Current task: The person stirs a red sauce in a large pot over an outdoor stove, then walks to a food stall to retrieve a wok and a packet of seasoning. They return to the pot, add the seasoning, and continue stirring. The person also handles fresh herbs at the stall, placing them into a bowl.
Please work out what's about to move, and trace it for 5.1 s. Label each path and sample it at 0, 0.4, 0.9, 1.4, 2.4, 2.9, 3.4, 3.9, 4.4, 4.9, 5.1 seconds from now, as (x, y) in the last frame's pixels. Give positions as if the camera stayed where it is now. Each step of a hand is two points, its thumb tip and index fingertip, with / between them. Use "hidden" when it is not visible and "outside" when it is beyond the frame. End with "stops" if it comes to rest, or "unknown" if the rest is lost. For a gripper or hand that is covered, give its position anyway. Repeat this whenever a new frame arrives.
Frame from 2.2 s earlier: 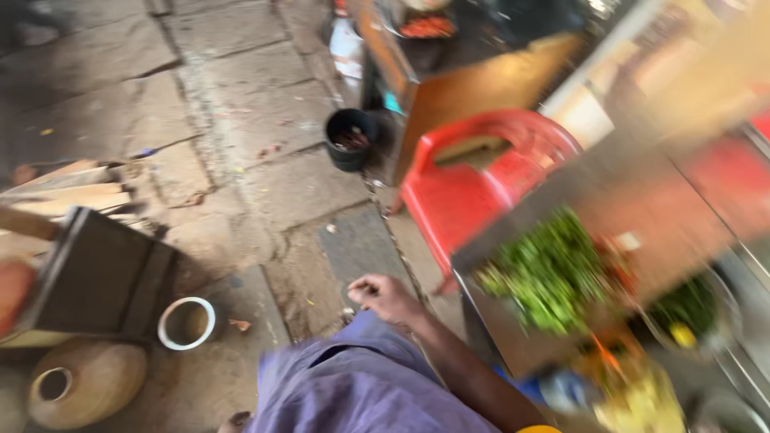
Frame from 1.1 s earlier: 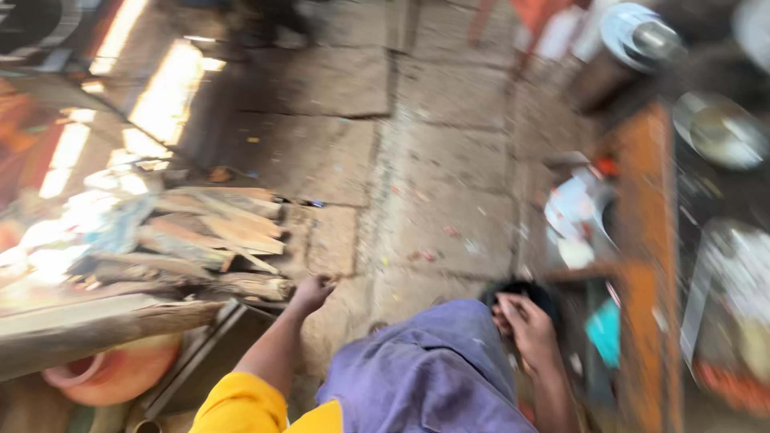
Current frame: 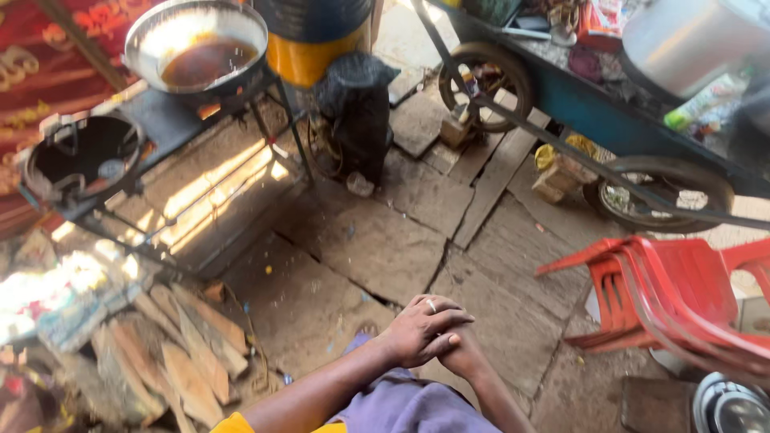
left hand: (460, 339)/(470, 314) (440, 187)/(448, 203) (465, 47)/(489, 67) (525, 137)/(553, 127) outside outside outside outside outside outside outside/(709, 420)
right hand: (426, 333)/(421, 315) (452, 180)/(461, 160) (464, 138)/(475, 123) (557, 122)/(524, 107) outside outside outside outside outside outside outside

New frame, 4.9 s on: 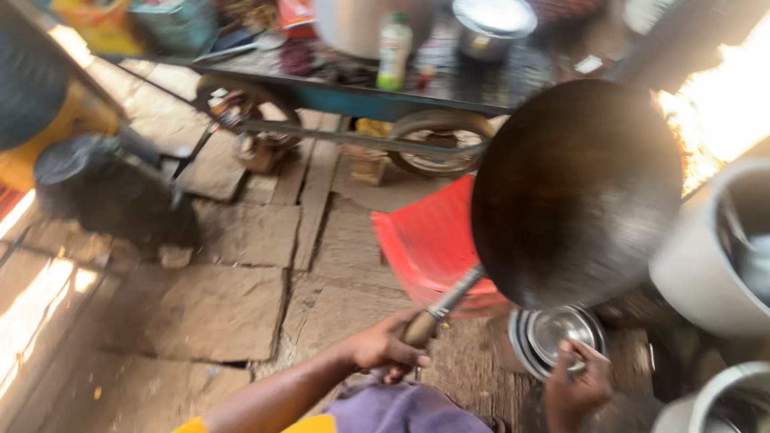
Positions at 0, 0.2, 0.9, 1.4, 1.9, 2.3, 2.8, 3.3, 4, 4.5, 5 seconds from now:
black wok with wooden handle: (575, 195) (345, 180) (200, 175) (221, 117) (190, 56) (140, 66) (83, 57) (64, 43) (8, 36) outside outside
dark cleaning rag: (343, 70) (343, 70) (373, 111) (379, 109) (242, 154) (168, 104) (158, 124) (200, 106) (147, 67) (107, 69) (69, 20)
left hand: (426, 364)/(437, 334) (319, 331)/(322, 307) (246, 269)/(242, 267) (255, 201)/(250, 207) (219, 188)/(212, 182) (195, 216)/(182, 205) (179, 221)/(165, 208) (167, 215)/(152, 204) (149, 212)/(137, 201) (145, 221)/(129, 212) (140, 218)/(119, 206)
right hand: (570, 346)/(576, 345) (443, 286)/(448, 282) (349, 88)/(349, 83) (333, 43)/(333, 43) (188, 116)/(176, 92) (129, 74)/(105, 52) (131, 110)/(99, 86) (138, 87)/(103, 64) (104, 59)/(79, 58) (85, 53)/(53, 52) (20, 36)/outside

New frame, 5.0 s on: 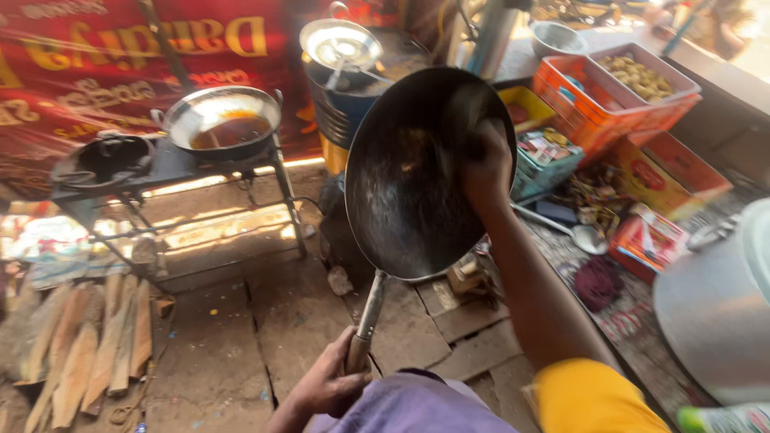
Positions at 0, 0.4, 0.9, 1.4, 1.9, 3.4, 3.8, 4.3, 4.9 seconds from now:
black wok with wooden handle: (427, 174) (407, 164) (389, 176) (404, 182) (403, 189) (41, 155) (38, 114) stops
dark cleaning rag: (469, 118) (437, 174) (422, 129) (440, 118) (547, 322) hidden hidden hidden hidden
left hand: (371, 376)/(369, 341) (354, 372)/(352, 341) (348, 385)/(347, 343) (352, 375)/(350, 344) (384, 343)/(379, 323) (130, 247)/(126, 248) (107, 194)/(106, 193) (111, 198)/(111, 199) (107, 200)/(107, 203)
right hand: (449, 168)/(447, 150) (424, 204)/(424, 185) (414, 190)/(401, 170) (438, 168)/(440, 155) (537, 321)/(531, 316) (195, 273)/(187, 270) (151, 219)/(149, 218) (155, 199)/(154, 199) (137, 208)/(137, 209)

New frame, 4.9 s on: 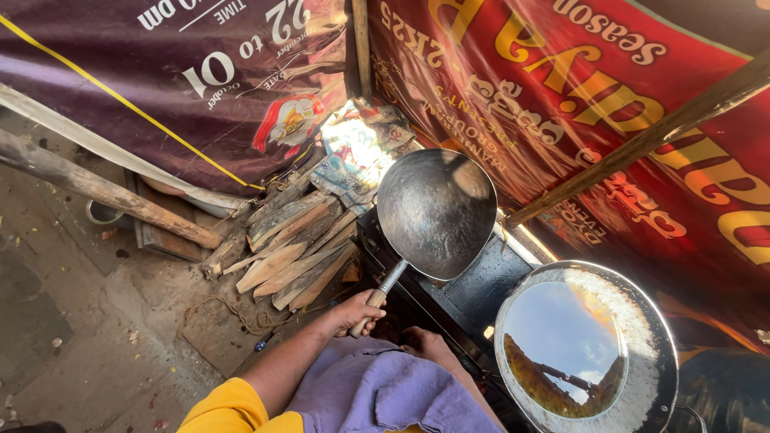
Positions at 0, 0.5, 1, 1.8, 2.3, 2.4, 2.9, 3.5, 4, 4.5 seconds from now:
black wok with wooden handle: (437, 213) (405, 212) (353, 227) hidden hidden hidden hidden hidden hidden hidden
left hand: (389, 312)/(389, 301) (362, 306)/(361, 296) (92, 403)/(106, 393) outside outside outside outside outside outside outside
right hand: (400, 348)/(401, 332) (341, 358)/(344, 339) (180, 369)/(186, 349) outside outside outside outside outside outside outside

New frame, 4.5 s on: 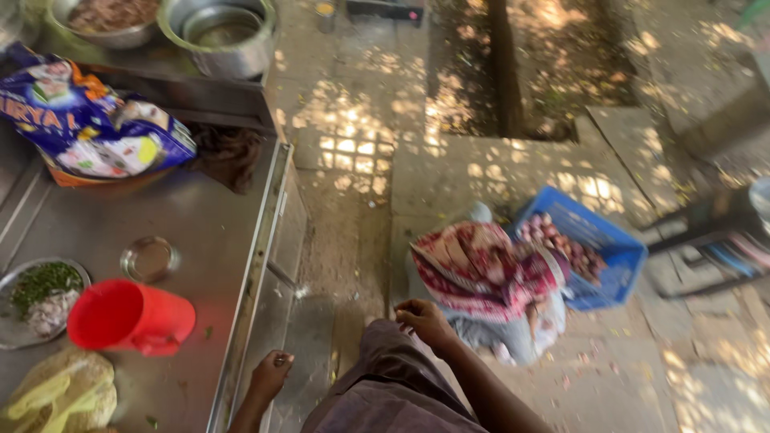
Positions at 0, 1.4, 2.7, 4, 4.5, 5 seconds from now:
left hand: (301, 348)/(294, 350) (341, 28)/(337, 32) outside outside stops
right hand: (401, 314)/(397, 313) (433, 46)/(431, 50) outside outside outside outside

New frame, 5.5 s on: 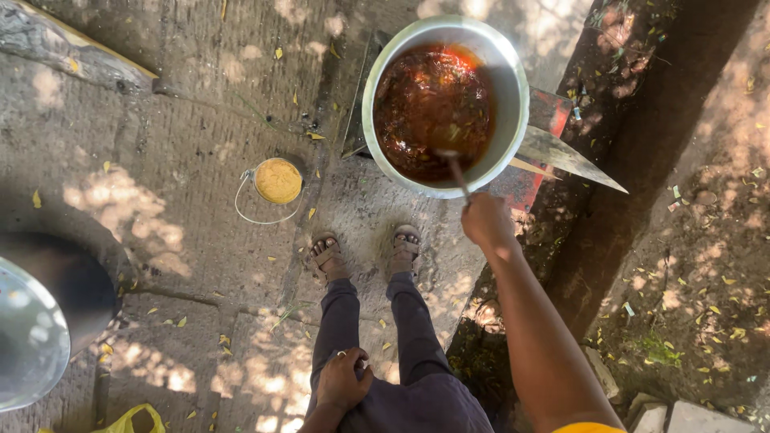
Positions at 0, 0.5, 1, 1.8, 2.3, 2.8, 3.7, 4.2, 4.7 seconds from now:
long metal stirring ladle: (456, 172) (459, 169) (463, 166) (427, 138) (421, 135) (423, 144) (426, 197) hidden hidden
left hand: (376, 362)/(369, 352) (376, 361)/(369, 351) (375, 361)/(368, 351) (371, 362)/(364, 352) (370, 360)/(363, 352) (370, 359)/(363, 350) (341, 312)/(336, 301) outside outside
right hand: (464, 205)/(468, 204) (464, 200)/(468, 198) (467, 198)/(469, 199) (444, 181)/(446, 180) (438, 181)/(438, 180) (443, 188)/(444, 185) (419, 248)/(438, 219) (312, 312)/(198, 332) outside

